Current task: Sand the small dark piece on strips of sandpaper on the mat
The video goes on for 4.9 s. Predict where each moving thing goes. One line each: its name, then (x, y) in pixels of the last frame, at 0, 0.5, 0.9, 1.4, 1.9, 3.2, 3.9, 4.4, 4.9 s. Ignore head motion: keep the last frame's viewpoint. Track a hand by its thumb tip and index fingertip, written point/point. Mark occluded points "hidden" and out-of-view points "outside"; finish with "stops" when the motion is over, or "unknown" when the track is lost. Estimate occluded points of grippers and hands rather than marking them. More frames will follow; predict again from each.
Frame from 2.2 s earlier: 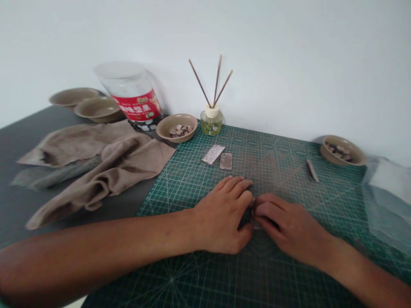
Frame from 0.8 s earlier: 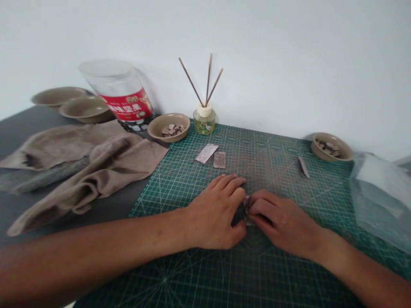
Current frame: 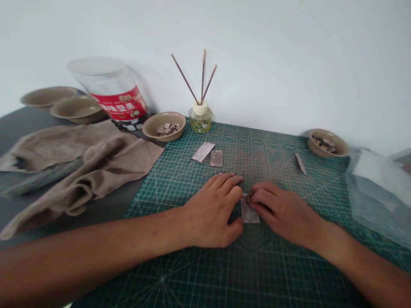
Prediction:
small dark piece: (249, 199) (253, 214) (246, 209) (251, 199) (248, 214) hidden hidden (245, 208) (249, 213)
worn gray sandpaper strip: (250, 210) (250, 210) (250, 210) (250, 210) (250, 210) (258, 203) (326, 170) stops
short brown sandpaper strip: (216, 158) (216, 158) (216, 158) (216, 158) (216, 158) (223, 162) (236, 187) (246, 206) (245, 209)
left hand: (241, 222)/(242, 202) (241, 222)/(242, 203) (241, 222)/(242, 203) (241, 222)/(241, 202) (242, 223)/(242, 202) (227, 179)/(231, 163) (241, 208)/(253, 194) (237, 218)/(250, 193) (235, 221)/(245, 205)
right hand: (256, 208)/(253, 211) (255, 212)/(253, 218) (254, 213)/(251, 219) (254, 207)/(254, 213) (255, 213)/(256, 218) (268, 212)/(252, 209) (284, 186)/(273, 177) (252, 214)/(245, 211) (253, 217)/(249, 218)

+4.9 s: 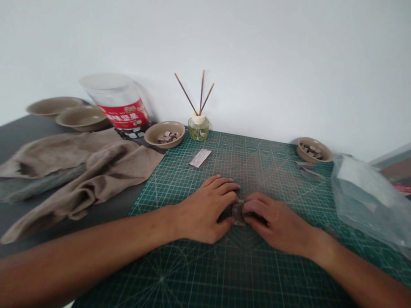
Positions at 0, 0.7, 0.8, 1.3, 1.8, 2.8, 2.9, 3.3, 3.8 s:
small dark piece: (243, 215) (242, 211) (241, 210) (238, 210) (243, 204) (242, 214) (237, 207) (243, 196) (237, 206)
right hand: (246, 218)/(242, 219) (247, 215)/(243, 218) (245, 214)/(242, 217) (244, 212)/(239, 214) (245, 209)/(244, 213) (244, 213)/(246, 217) (245, 210)/(245, 214) (246, 206)/(246, 210) (245, 210)/(245, 214)

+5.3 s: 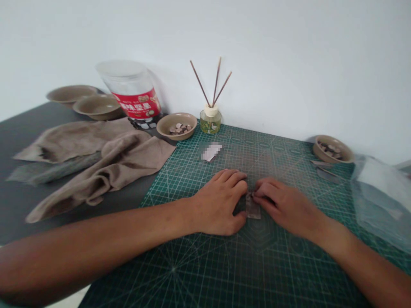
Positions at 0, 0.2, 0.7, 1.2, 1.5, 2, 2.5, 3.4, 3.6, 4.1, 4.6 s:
small dark piece: (253, 196) (251, 212) (258, 215) (258, 195) (258, 197) (254, 194) (254, 211) (259, 196) (262, 198) (244, 174) (256, 196)
short brown sandpaper strip: (253, 206) (253, 206) (253, 206) (253, 206) (253, 206) (253, 206) (253, 206) (253, 206) (253, 206) (266, 193) (307, 167)
left hand: (244, 215)/(246, 196) (245, 216)/(248, 197) (244, 215)/(247, 196) (244, 215)/(247, 197) (245, 215)/(247, 197) (245, 216)/(247, 198) (245, 215)/(246, 199) (264, 209)/(261, 192) (261, 207)/(262, 197) (249, 181)/(247, 167) (262, 205)/(256, 192)
right hand: (259, 204)/(259, 208) (258, 210)/(259, 214) (258, 211)/(261, 215) (259, 205)/(262, 211) (259, 206)/(261, 211) (261, 203)/(260, 207) (259, 209)/(260, 213) (266, 194)/(269, 202) (265, 196)/(264, 205) (273, 199)/(263, 192) (264, 217)/(257, 190)

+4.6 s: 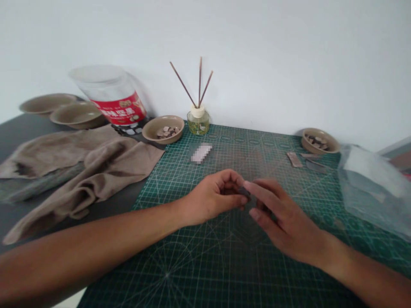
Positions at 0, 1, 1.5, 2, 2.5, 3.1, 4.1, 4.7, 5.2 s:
small dark piece: (245, 193) (254, 201) (253, 201) (258, 190) (259, 187) hidden (264, 196) (247, 196) (246, 198)
whitish sandpaper strip: (201, 153) (201, 153) (201, 153) (207, 156) (246, 212) (252, 206) (261, 210) (246, 191) (245, 190)
left hand: (251, 202)/(245, 190) (254, 206)/(254, 205) (252, 202)/(246, 196) (213, 165)/(215, 157) (233, 219)/(251, 198) (242, 219)/(253, 193) (253, 223)/(258, 195) (243, 206)/(240, 180) (248, 208)/(245, 182)
right hand: (254, 213)/(244, 187) (255, 201)/(256, 206) (252, 211)/(252, 197) (254, 197)/(252, 184) (260, 195)/(254, 182) (253, 215)/(242, 210) (268, 201)/(256, 194) (250, 200)/(244, 197) (250, 200)/(244, 202)

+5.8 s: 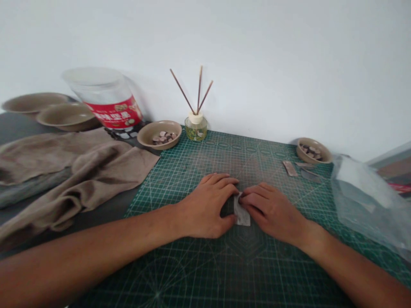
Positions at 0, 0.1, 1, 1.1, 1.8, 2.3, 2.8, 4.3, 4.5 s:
small dark piece: (241, 198) (243, 202) (241, 210) (237, 204) (240, 217) (241, 193) (241, 207) (237, 197) (245, 214)
right hand: (246, 207)/(241, 209) (247, 210)/(242, 213) (246, 210)/(242, 213) (244, 208)/(239, 210) (244, 214)/(243, 219) (245, 202)/(242, 206) (246, 207)/(241, 210) (245, 204)/(243, 209) (247, 210)/(246, 215)

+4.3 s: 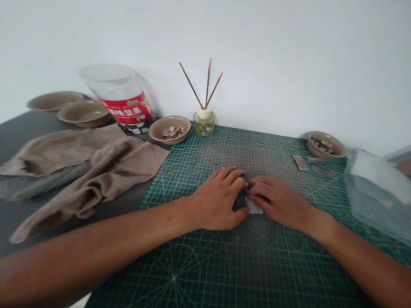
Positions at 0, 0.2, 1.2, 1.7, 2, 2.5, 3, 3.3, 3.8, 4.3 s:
small dark piece: (247, 190) (254, 207) (254, 208) (251, 188) (249, 185) (257, 205) (250, 187) (250, 194) (249, 202) (247, 196)
right hand: (255, 197)/(252, 202) (256, 203)/(255, 207) (256, 204)/(256, 209) (256, 197)/(254, 202) (256, 194)/(254, 198) (258, 202)/(258, 207) (258, 195)/(255, 199) (258, 196)/(256, 200) (252, 206)/(251, 211) (254, 199)/(253, 203)

